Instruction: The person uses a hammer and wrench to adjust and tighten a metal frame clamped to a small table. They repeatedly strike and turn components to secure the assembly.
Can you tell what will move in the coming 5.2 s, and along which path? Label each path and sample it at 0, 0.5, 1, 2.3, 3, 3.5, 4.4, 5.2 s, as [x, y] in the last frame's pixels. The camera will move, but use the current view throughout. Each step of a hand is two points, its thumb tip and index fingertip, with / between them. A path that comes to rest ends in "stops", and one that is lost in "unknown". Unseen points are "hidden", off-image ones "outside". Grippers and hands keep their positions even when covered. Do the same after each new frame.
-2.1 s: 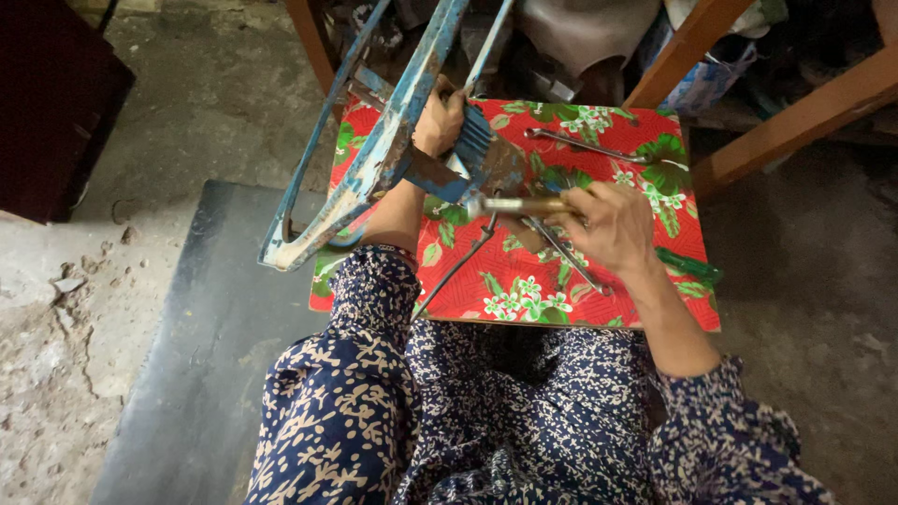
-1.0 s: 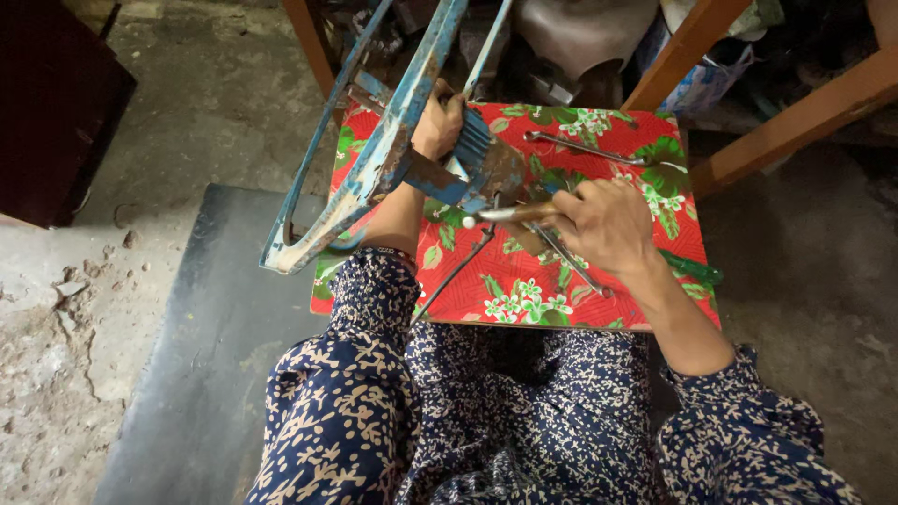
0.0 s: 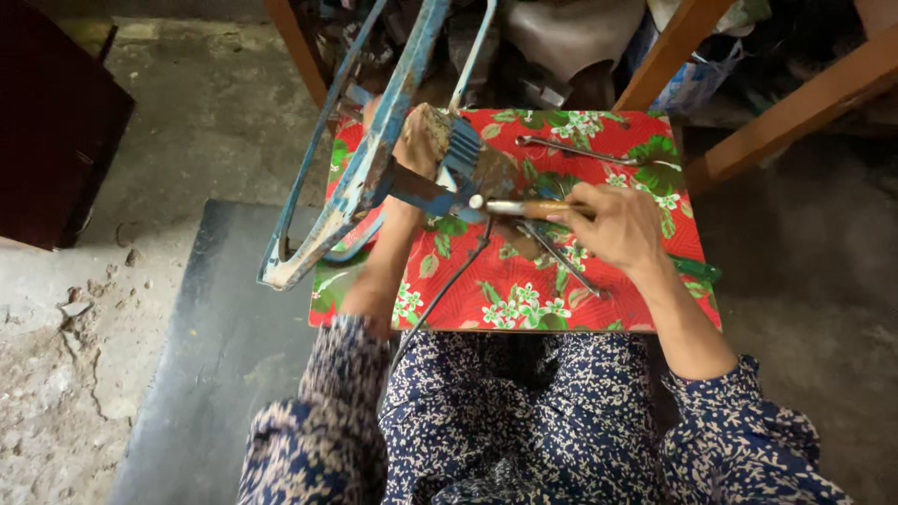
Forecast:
wooden-handled hammer: [533, 208] [535, 199] [530, 210] [522, 207] [520, 250] [528, 229] [506, 253] [506, 248]
left hand: [432, 134]/[428, 123] [499, 275]/[485, 235] [488, 274]/[500, 228] [509, 250]/[498, 239] [505, 256]/[498, 248] [531, 254]/[518, 243] [529, 244]/[516, 239] [529, 246]/[520, 244]
right hand: [554, 209]/[573, 201] [551, 206]/[570, 199] [545, 211]/[575, 211] [535, 218]/[563, 216] [534, 268]/[554, 255] [531, 270]/[534, 243] [513, 294]/[510, 252] [516, 285]/[517, 255]

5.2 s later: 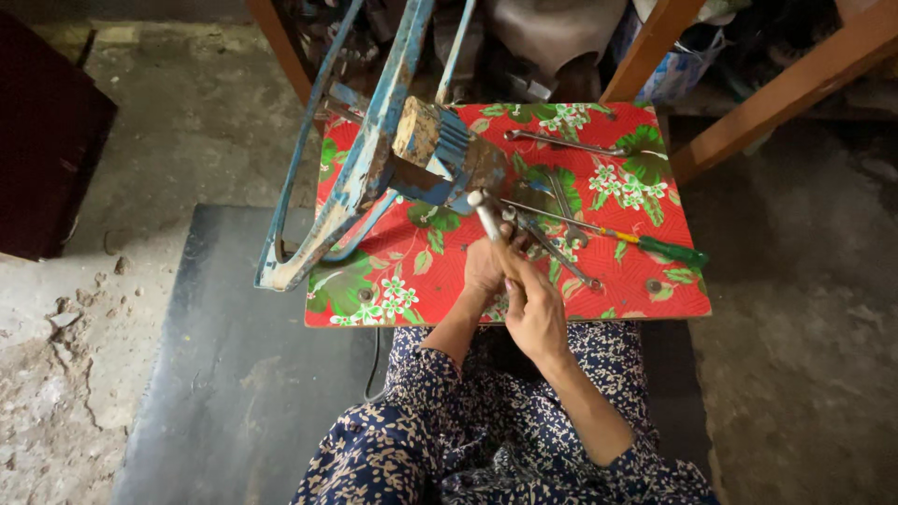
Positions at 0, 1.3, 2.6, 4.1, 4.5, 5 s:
wooden-handled hammer: [501, 243] [501, 241] [572, 193] [582, 199] stops
brown piece of sandpaper: [519, 232] [519, 232] [519, 232] [513, 220] [493, 166] [492, 159]
left hand: [523, 240]/[514, 238] [510, 259]/[508, 248] [424, 211]/[421, 212] [430, 92]/[419, 90] [438, 94]/[429, 97] [440, 95]/[426, 95]
right hand: [513, 279]/[512, 249] [510, 273]/[513, 243] [582, 220]/[589, 201] [509, 228]/[517, 223] [490, 146]/[503, 138] [488, 147]/[503, 125]

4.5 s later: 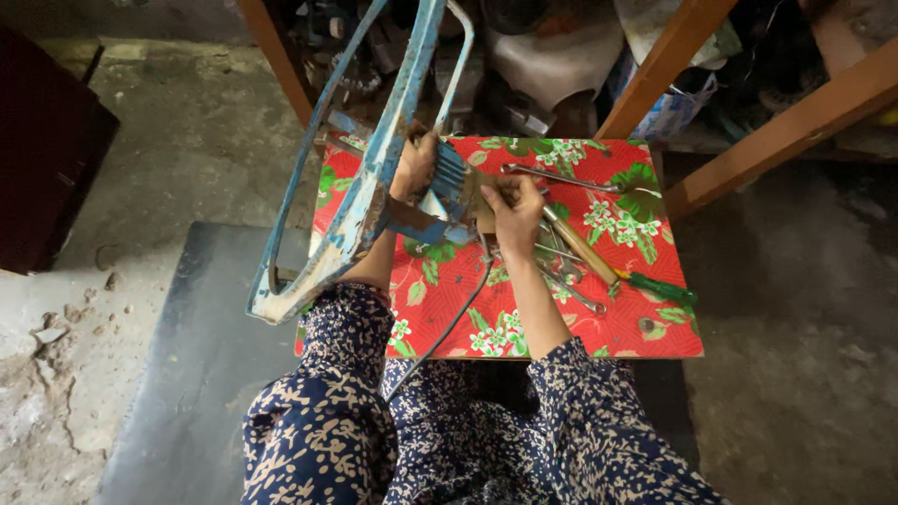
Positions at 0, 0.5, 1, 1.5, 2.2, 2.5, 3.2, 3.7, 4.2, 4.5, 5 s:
brown piece of sandpaper: [487, 205] [486, 198] [478, 196] [475, 187] [476, 186] [473, 189] [478, 188] [474, 188] [474, 188] [477, 193] [475, 185]
left hand: [436, 132]/[428, 134] [438, 133]/[424, 132] [439, 132]/[424, 130] [438, 132]/[421, 132] [437, 133]/[418, 129] [439, 133]/[425, 129] [435, 133]/[413, 123] [435, 134]/[413, 128] [432, 138]/[415, 143] [433, 136]/[413, 139] [437, 135]/[413, 135]
right hand: [485, 186]/[498, 178] [483, 186]/[497, 165] [481, 214]/[486, 216] [482, 178]/[486, 173] [472, 205]/[484, 168] [479, 189]/[479, 164] [475, 190]/[480, 167] [472, 166]/[469, 149] [474, 166]/[472, 166] [484, 199]/[497, 178] [473, 183]/[476, 171]

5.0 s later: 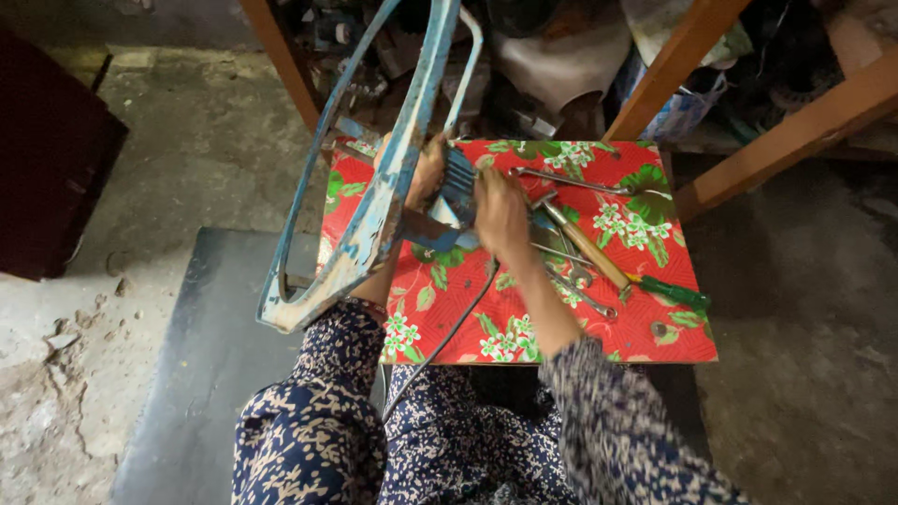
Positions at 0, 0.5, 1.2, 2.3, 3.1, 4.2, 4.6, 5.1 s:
right hand: [481, 184]/[483, 171] [477, 200]/[489, 169] [479, 163]/[478, 150] [475, 158]/[472, 155] [485, 158]/[478, 159] [510, 193]/[510, 197] [497, 158]/[493, 165] [490, 185]/[506, 172]

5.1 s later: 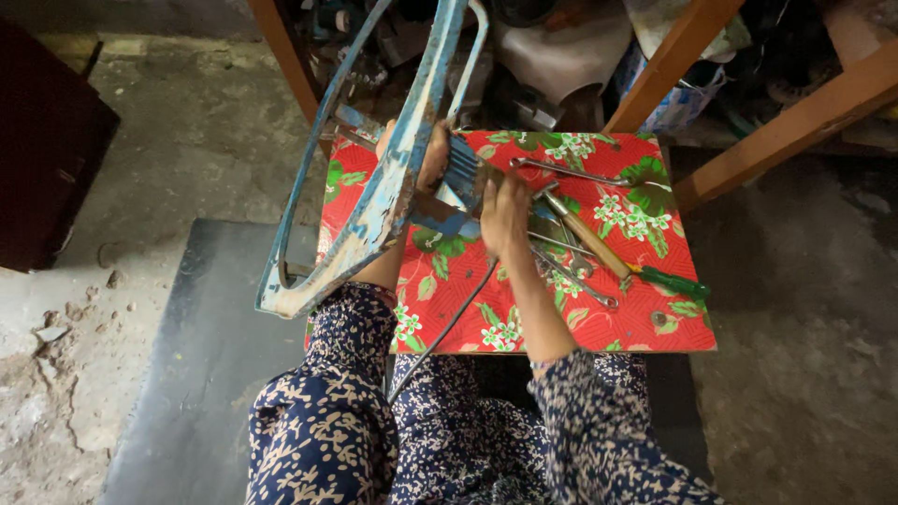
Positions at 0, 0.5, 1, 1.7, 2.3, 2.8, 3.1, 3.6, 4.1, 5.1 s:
brown piece of sandpaper: [487, 181] [480, 185] [492, 183] [494, 229] [497, 229] [496, 224] [497, 226] [497, 228] [513, 217] [473, 185]
left hand: [438, 130]/[426, 128] [434, 124]/[431, 126] [436, 124]/[423, 120] [415, 188]/[396, 164] [434, 238]/[404, 217] [438, 242]/[423, 220] [424, 241]/[405, 228] [423, 119]/[391, 113] [443, 120]/[414, 109] [437, 123]/[436, 132]
right hand: [487, 182]/[504, 169] [475, 204]/[487, 171] [487, 187]/[514, 169] [496, 233]/[505, 212] [496, 240]/[506, 217] [497, 236]/[509, 213] [495, 238]/[508, 216] [499, 233]/[506, 217] [520, 220]/[516, 202] [486, 202]/[477, 164]

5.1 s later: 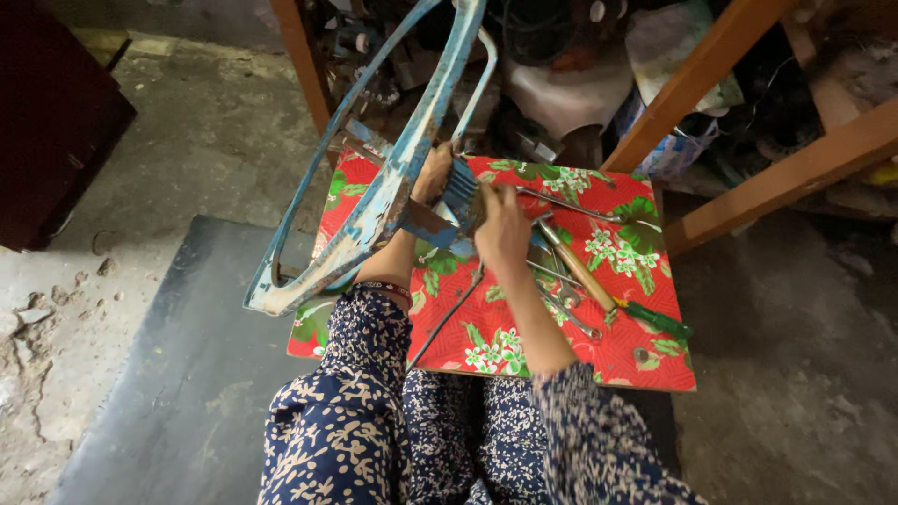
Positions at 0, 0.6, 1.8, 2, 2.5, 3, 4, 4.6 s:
left hand: [451, 143]/[449, 152] [448, 134]/[444, 141] [456, 134]/[458, 143] [460, 136]/[450, 138] [450, 134]/[437, 134] stops
right hand: [492, 222]/[487, 185] [494, 225]/[487, 189] [471, 195]/[485, 180] [474, 209]/[490, 181] [487, 183]/[493, 178] [492, 173]/[496, 172] [503, 193]/[513, 175] [500, 176]/[509, 166]

